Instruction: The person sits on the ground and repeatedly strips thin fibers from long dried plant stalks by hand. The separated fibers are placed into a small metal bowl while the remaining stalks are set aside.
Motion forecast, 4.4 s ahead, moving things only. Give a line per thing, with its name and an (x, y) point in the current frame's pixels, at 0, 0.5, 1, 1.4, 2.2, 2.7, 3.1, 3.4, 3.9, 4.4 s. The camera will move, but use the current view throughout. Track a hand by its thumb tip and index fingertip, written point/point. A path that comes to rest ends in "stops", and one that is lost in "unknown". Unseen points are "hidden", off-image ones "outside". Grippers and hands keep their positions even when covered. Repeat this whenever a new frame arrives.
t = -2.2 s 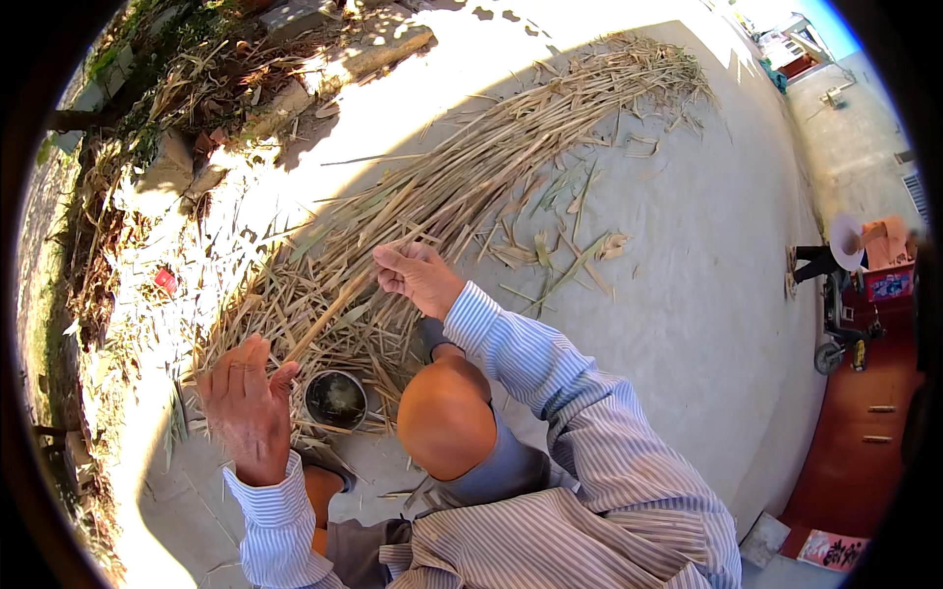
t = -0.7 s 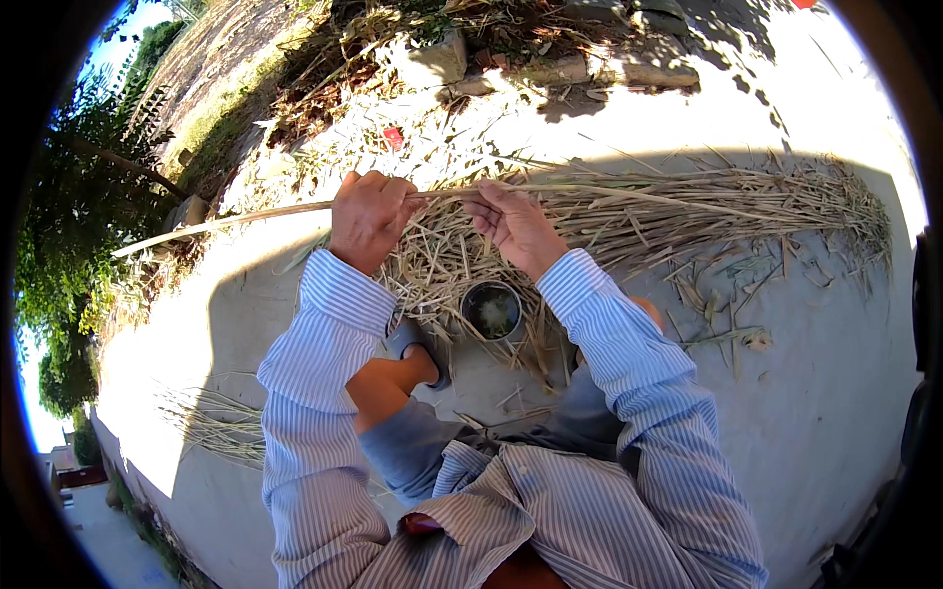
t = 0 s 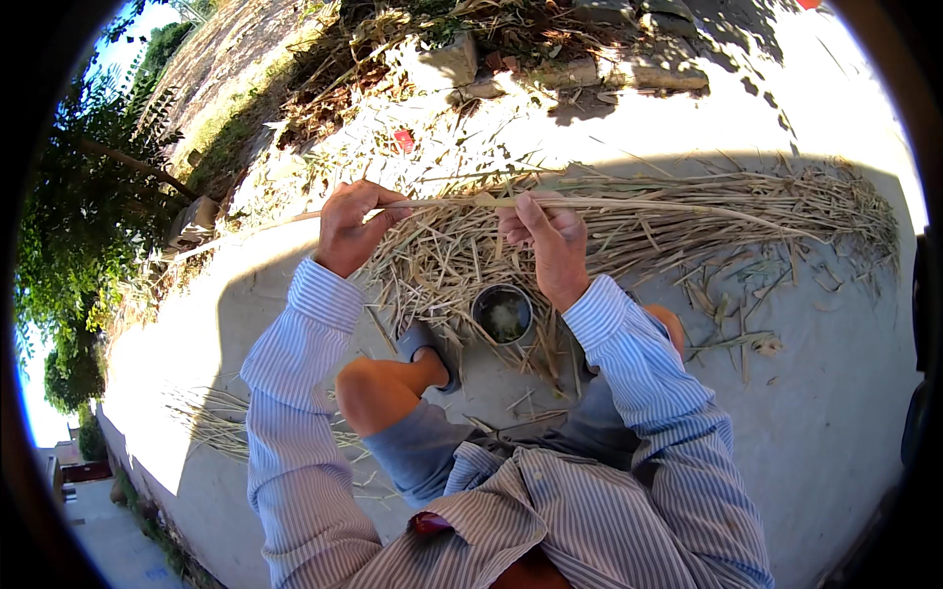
long dried reed stalk: (494, 202) (488, 193) (505, 198) (460, 196) (497, 189) (593, 148) (468, 179) (485, 187) (482, 184) (496, 178)
left hand: (405, 211)/(400, 203) (376, 230)/(364, 212) (446, 217)/(438, 201) (332, 237)/(324, 228) (408, 211)/(398, 208) (303, 281)/(300, 274) (399, 216)/(389, 208) (375, 191)/(374, 197) (376, 188)/(376, 192) (420, 198)/(417, 197)
right hand: (529, 192)/(509, 207) (523, 180)/(505, 205) (483, 196)/(469, 204) (503, 177)/(489, 199) (483, 185)/(473, 195) (489, 177)/(481, 176) (593, 128)/(584, 142) (597, 136)/(595, 150) (602, 134)/(603, 152) (601, 130)/(603, 148)

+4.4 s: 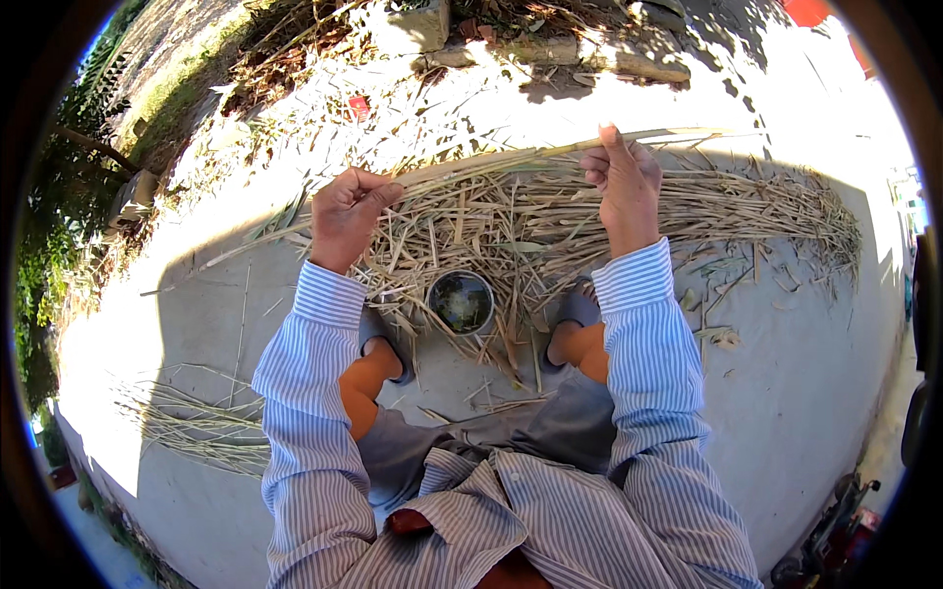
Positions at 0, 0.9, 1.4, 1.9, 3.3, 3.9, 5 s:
long dried reed stalk: (479, 162) (492, 145) (490, 154) (499, 154) (496, 150) (466, 160) (469, 158)
left hand: (384, 180)/(380, 178) (355, 179)/(345, 177) (395, 156)/(393, 158) (426, 165)/(424, 160) (403, 185)/(390, 179) (456, 176)/(447, 164) (412, 180)/(404, 159)
right hand: (609, 122)/(603, 141) (603, 125)/(589, 128) (564, 123)/(545, 130) (546, 130)/(532, 140) (563, 129)/(552, 128) (507, 140)/(496, 141) (530, 135)/(529, 140)

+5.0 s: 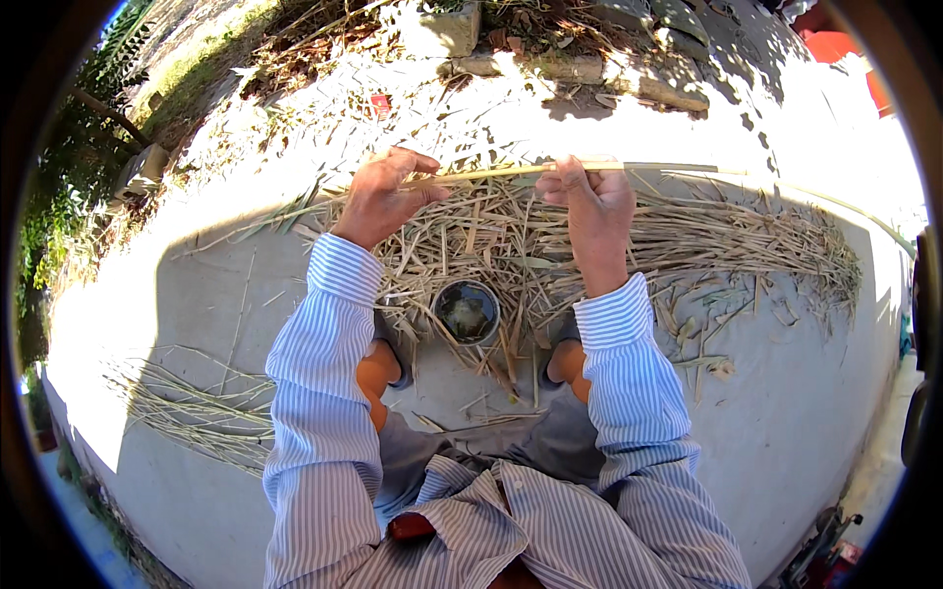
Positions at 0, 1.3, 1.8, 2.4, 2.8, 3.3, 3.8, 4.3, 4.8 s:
long dried reed stalk: (501, 172) (527, 158) (492, 170) (466, 194) (452, 194) (468, 184) (481, 171) (493, 180) (486, 194)
broad pale green reed leaf: hidden hidden hidden hidden hidden hidden (687, 200) (689, 82) (541, 36)
left hand: (440, 187)/(433, 165) (376, 156)/(375, 157) (400, 196)/(389, 189) (381, 133)/(380, 132) (273, 139)/(263, 144) (425, 205)/(412, 194) (454, 171)/(440, 164) (500, 189)/(495, 186) (428, 145)/(426, 143)
right hand: (565, 157)/(562, 161) (628, 157)/(607, 157) (589, 155)/(573, 165) (537, 168)/(525, 173) (558, 168)/(550, 170) (557, 161)/(546, 165) (536, 163)/(526, 163) (534, 166)/(536, 173) (544, 160)/(541, 170)

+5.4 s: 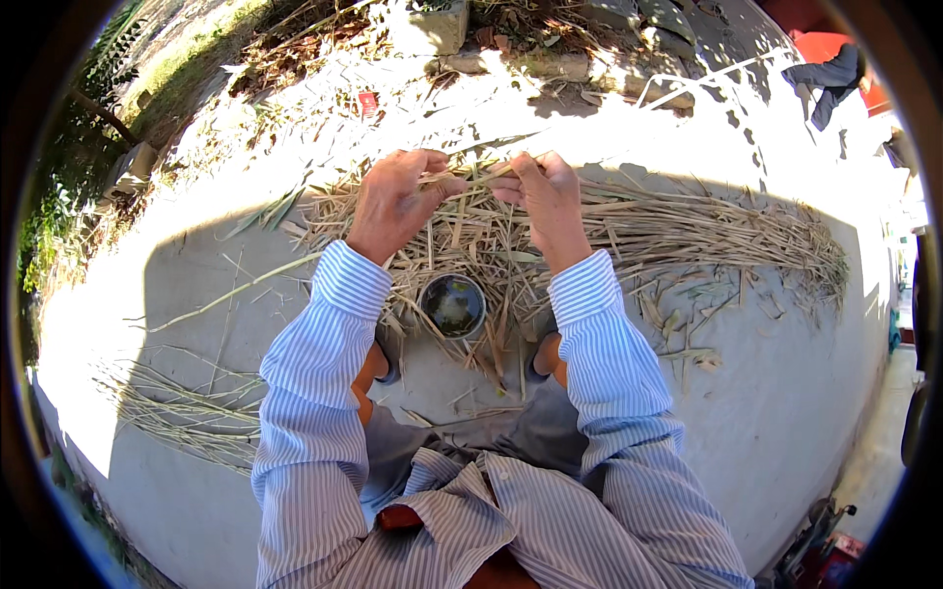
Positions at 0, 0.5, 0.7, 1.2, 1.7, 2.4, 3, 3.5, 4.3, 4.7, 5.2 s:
long dried reed stalk: (457, 184) (447, 192) (438, 201) (434, 184) (430, 175) (424, 180) (434, 156) (387, 227) (354, 256) (332, 259) (367, 193)
left hand: (447, 178)/(427, 158) (387, 228)/(379, 227) (454, 210)/(448, 209) (423, 136)/(422, 142) (421, 173)/(410, 171) (342, 133)/(328, 130) (365, 165)/(355, 154) (483, 192)/(476, 184) (456, 193)/(447, 195) (476, 190)/(473, 191) (498, 181)/(494, 182)
right hand: (518, 150)/(519, 161) (565, 141)/(554, 147) (520, 151)/(514, 157) (513, 171)/(508, 171) (547, 160)/(538, 156) (560, 164)/(547, 162) (582, 149)/(568, 155) (528, 153)/(534, 167) (525, 148)/(525, 165) (550, 151)/(531, 163) (554, 163)/(523, 168)

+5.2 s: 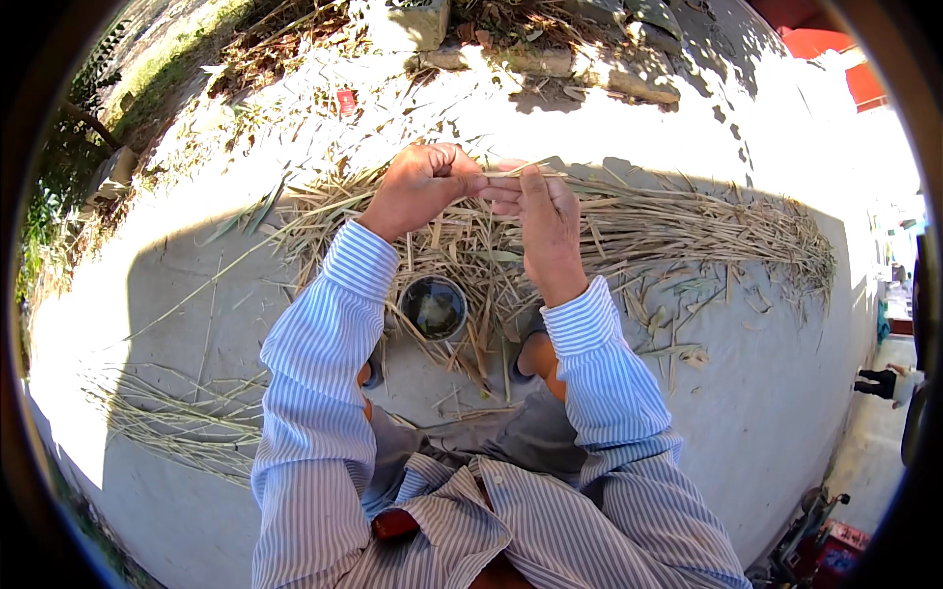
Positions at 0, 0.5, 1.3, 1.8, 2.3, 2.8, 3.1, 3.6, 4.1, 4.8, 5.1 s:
long dried reed stalk: (339, 199) (355, 182) (294, 226) (270, 298) (279, 323) (223, 328) (180, 361) (183, 426) hidden hidden hidden
heap of dry leaf strips: (410, 247) (410, 247) (410, 247) (410, 247) (410, 247) (410, 247) (410, 247) (410, 247) (410, 247) (374, 228) (371, 156)
left hand: (475, 182)/(472, 183) (343, 132)/(332, 127) (429, 186)/(413, 182) (430, 211)/(421, 208) (399, 239)/(391, 229) (333, 265)/(338, 250) (246, 325)/(247, 311) (260, 442)/(259, 437) (343, 267)/(338, 252) (380, 304)/(379, 294) (324, 176)/(319, 173)
right hand: (533, 163)/(502, 168) (571, 155)/(536, 160) (550, 144)/(529, 149) (532, 144)/(522, 157) (498, 143)/(493, 159) (466, 159)/(466, 171) (440, 182)/(444, 189) (439, 219)/(444, 217) (666, 202)/(654, 195) (575, 347)/(575, 353) (580, 353)/(581, 358)

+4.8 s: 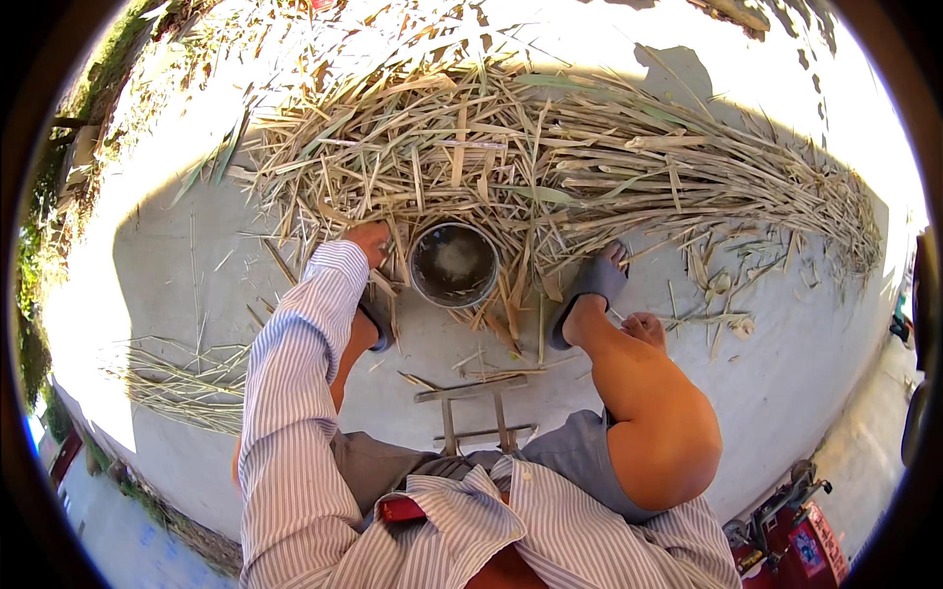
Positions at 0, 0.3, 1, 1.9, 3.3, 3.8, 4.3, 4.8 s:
long dried reed stalk: hidden hidden hidden (720, 230) (697, 145) (659, 90) (549, 96) (606, 90)
heap of dry leaf strips: (361, 165) (348, 62) (366, 25) stops
left hand: (383, 247)/(382, 232) (289, 98)/(283, 94) (444, 274)/(453, 263) (509, 245)/(503, 239) (211, 289)/(168, 267) (64, 217)/(50, 230) (357, 133)/(315, 115) (332, 156)/(314, 141)
right hand: (621, 300)/(620, 305) (627, 312)/(626, 316) (689, 232)/(686, 234) (699, 220)/(692, 221) (717, 91)/(658, 91) (721, 83)/(688, 82) (542, 59)/(510, 66) (701, 70)/(664, 44)

